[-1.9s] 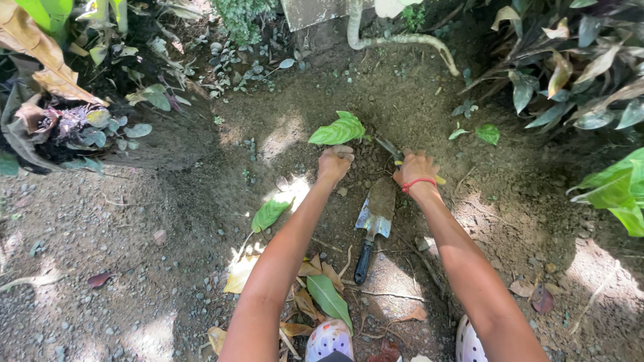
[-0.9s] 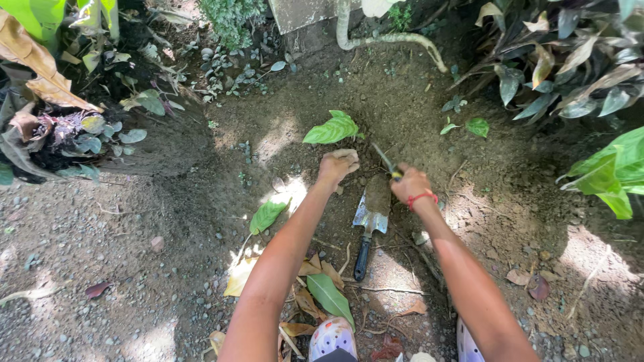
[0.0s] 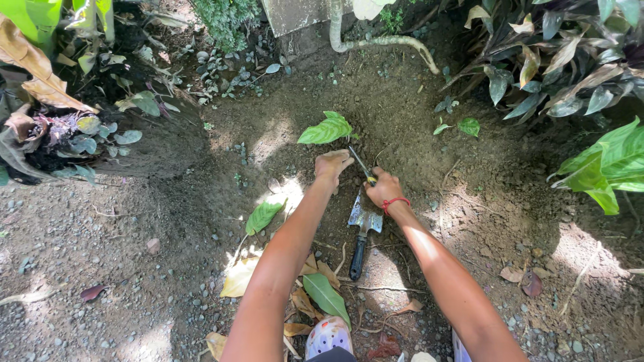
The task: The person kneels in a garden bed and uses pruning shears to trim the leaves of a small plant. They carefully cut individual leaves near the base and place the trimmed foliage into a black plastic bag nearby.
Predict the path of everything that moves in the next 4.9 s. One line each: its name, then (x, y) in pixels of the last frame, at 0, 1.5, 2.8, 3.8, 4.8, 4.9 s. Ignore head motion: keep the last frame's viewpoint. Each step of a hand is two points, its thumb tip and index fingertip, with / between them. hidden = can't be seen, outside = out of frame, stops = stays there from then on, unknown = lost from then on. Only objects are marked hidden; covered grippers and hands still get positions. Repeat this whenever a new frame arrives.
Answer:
left hand: (347, 155)/(347, 152) (337, 165)/(329, 158) (335, 148)/(334, 150) (340, 150)/(342, 154) (340, 151)/(334, 139) (338, 151)/(335, 144)

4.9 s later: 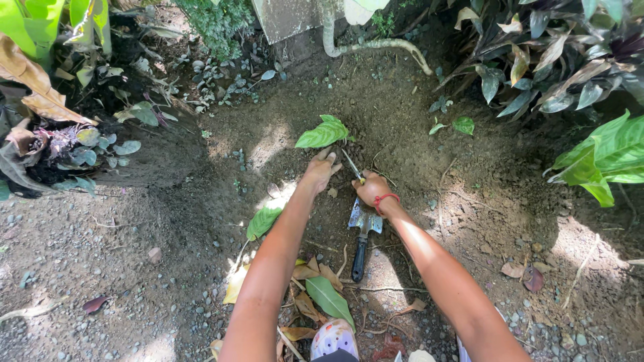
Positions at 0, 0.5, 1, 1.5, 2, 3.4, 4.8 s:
yellow-handled pruning shears: (360, 177) (371, 175) (385, 180) (380, 182) (354, 175) (353, 176) (357, 172)
left hand: (334, 153)/(330, 146) (323, 171)/(318, 154) (359, 157)/(362, 138) (353, 164)/(358, 152) (333, 154)/(335, 150) (335, 152)/(336, 151) (338, 150)/(336, 145)
right hand: (353, 182)/(363, 173) (365, 185)/(376, 178) (376, 188)/(374, 184) (373, 191)/(371, 186) (346, 181)/(353, 179) (352, 183)/(358, 176) (353, 180)/(361, 175)

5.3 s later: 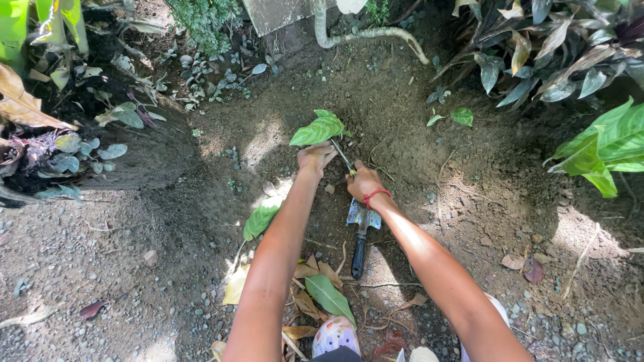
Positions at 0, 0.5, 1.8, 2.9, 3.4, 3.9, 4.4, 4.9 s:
yellow-handled pruning shears: (351, 169) (351, 172) (370, 174) (355, 181) (352, 173) (357, 172) (358, 171) (485, 174)
left hand: (331, 148)/(329, 143) (331, 147)/(328, 142) (327, 179)/(308, 160) (334, 156)/(329, 146) (336, 152)/(325, 145) (336, 150)/(328, 138) (334, 150)/(332, 142) (447, 144)/(449, 146)
right hand: (349, 178)/(356, 170) (346, 180)/(357, 172) (368, 185)/(377, 176) (353, 191)/(358, 189) (349, 183)/(356, 176) (351, 179)/(356, 179) (352, 180)/(359, 175) (479, 193)/(478, 189)

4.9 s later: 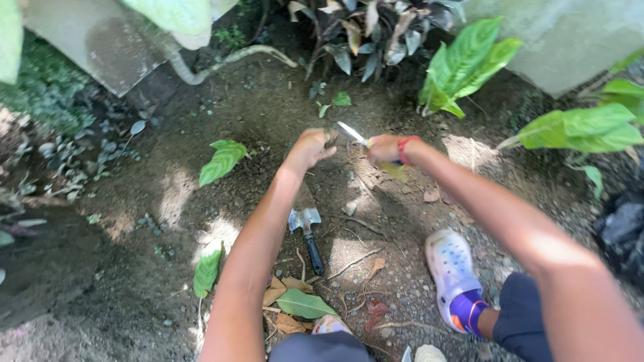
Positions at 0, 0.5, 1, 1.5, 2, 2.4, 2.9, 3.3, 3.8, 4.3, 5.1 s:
yellow-handled pruning shears: (368, 145) (340, 204) (317, 209) (390, 185) (400, 168) (416, 146) (420, 144) (420, 141) (421, 145) (417, 148) (427, 144)
black-handled metal trowel: (305, 222) (305, 222) (306, 223) (379, 207) (419, 191) stops
left hand: (332, 133)/(335, 133) (309, 160)/(308, 163) (285, 194)/(284, 196) (329, 155)/(328, 158) (357, 150)/(360, 145) (386, 130)/(384, 126) (392, 121)/(389, 117) (385, 123)/(383, 121) (381, 124)/(382, 125) (387, 130)/(380, 130) (388, 133)/(384, 132)
right hand: (371, 162)/(370, 159) (333, 201)/(329, 204) (310, 206)/(306, 209) (387, 188)/(379, 193) (400, 180)/(404, 180) (412, 154)/(410, 153) (419, 153)/(418, 148) (419, 146)/(422, 143) (419, 153)/(416, 151) (416, 154)/(416, 143) (426, 151)/(426, 144)

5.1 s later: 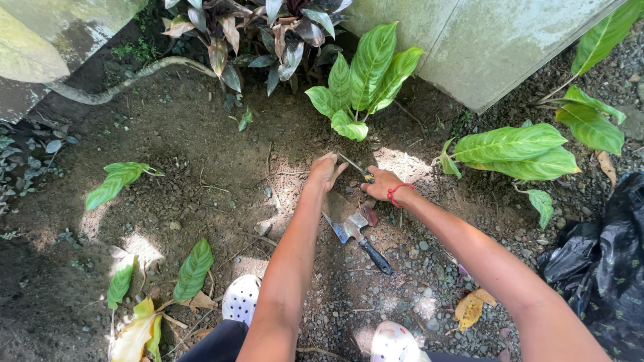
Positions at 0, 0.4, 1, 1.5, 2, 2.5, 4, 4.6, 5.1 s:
left hand: (335, 155)/(335, 152) (340, 152)/(340, 146) (339, 151)/(344, 152) (344, 156)/(340, 152) (340, 155)/(340, 149) (337, 150)/(337, 146) (340, 145)/(339, 139) (345, 147)/(340, 145) (346, 147)/(339, 143)

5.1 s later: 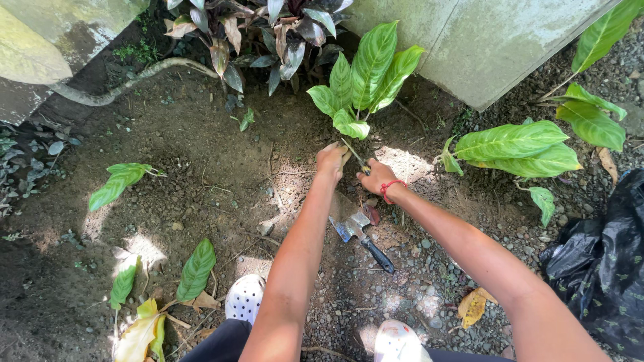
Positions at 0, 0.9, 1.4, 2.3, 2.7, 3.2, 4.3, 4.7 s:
left hand: (346, 146)/(339, 141) (337, 141)/(339, 139) (340, 142)/(341, 139) (337, 145)/(340, 141) (341, 145)/(342, 142) (343, 144)/(343, 141) (353, 149)/(354, 147) (353, 146)/(353, 146)

